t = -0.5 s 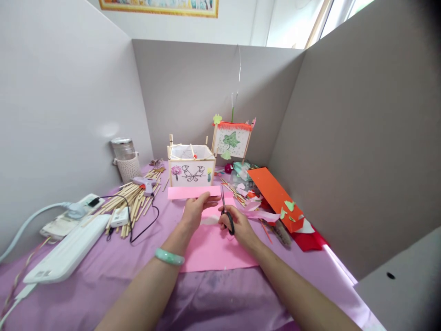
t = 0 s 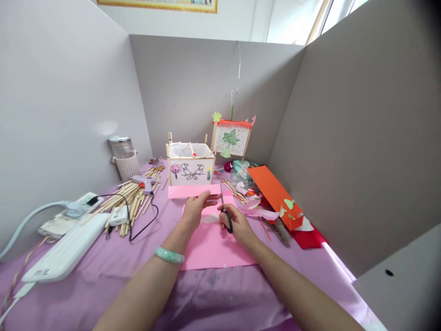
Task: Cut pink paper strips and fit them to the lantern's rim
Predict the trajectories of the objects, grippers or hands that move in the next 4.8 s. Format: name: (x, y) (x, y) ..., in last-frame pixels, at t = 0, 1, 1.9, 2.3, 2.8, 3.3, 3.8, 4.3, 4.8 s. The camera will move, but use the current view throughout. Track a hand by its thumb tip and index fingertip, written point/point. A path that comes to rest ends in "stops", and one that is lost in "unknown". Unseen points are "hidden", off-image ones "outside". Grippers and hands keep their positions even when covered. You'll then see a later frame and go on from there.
pink paper strip: (194, 191) (194, 191) (194, 191) (195, 176) (193, 157) (193, 156) (192, 156) (192, 156) (214, 189)
black-handled scissors: (225, 211) (225, 211) (225, 211) (231, 204) (229, 207) (230, 207) (230, 206) (231, 208) (246, 201)
left hand: (211, 191)/(215, 194) (211, 192)/(216, 194) (211, 191)/(215, 194) (209, 175)/(208, 181) (204, 155)/(206, 162) (202, 155)/(206, 161) (202, 158)/(205, 162) (203, 157)/(207, 162) (229, 190)/(227, 201)
right hand: (219, 214)/(219, 210) (219, 214)/(220, 211) (219, 215)/(220, 212) (224, 208)/(226, 207) (223, 209)/(225, 207) (222, 209)/(226, 207) (223, 210)/(226, 207) (223, 210)/(225, 207) (237, 200)/(239, 195)

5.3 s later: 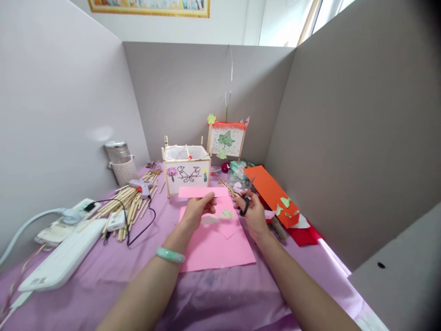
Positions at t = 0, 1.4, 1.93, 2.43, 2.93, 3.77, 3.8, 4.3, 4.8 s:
pink paper strip: (203, 192) (213, 202) (198, 184) (204, 186) (203, 185) (205, 189) stops
black-handled scissors: (247, 198) (238, 198) (221, 214) (222, 223) stops
orange paper sheet: (271, 193) (271, 193) (271, 193) (271, 193) (268, 186) (261, 167) (261, 168) (265, 171) (265, 171)
white paper piece: (302, 222) (302, 222) (302, 222) (302, 222) (302, 222) (302, 222) (302, 222) (282, 203) (283, 236)
gray-brown fabric piece: (279, 230) (279, 230) (279, 230) (279, 230) (279, 230) (279, 230) (279, 230) (279, 230) (262, 228)
left hand: (215, 193)/(215, 200) (220, 204)/(220, 201) (196, 187)/(197, 198) (201, 188)/(201, 199) (200, 188)/(200, 197) (203, 190)/(202, 201) stops
right hand: (236, 197)/(242, 193) (231, 205)/(233, 197) (223, 221)/(224, 207) (230, 232)/(221, 213) (264, 197)/(270, 192) (261, 163)/(266, 162) (261, 163)/(266, 162) (280, 203)/(277, 200) (275, 222)/(269, 222)

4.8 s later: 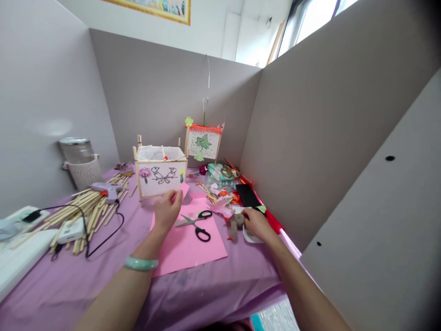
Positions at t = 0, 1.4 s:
right hand: (246, 219)/(241, 220) (241, 203)/(253, 193)

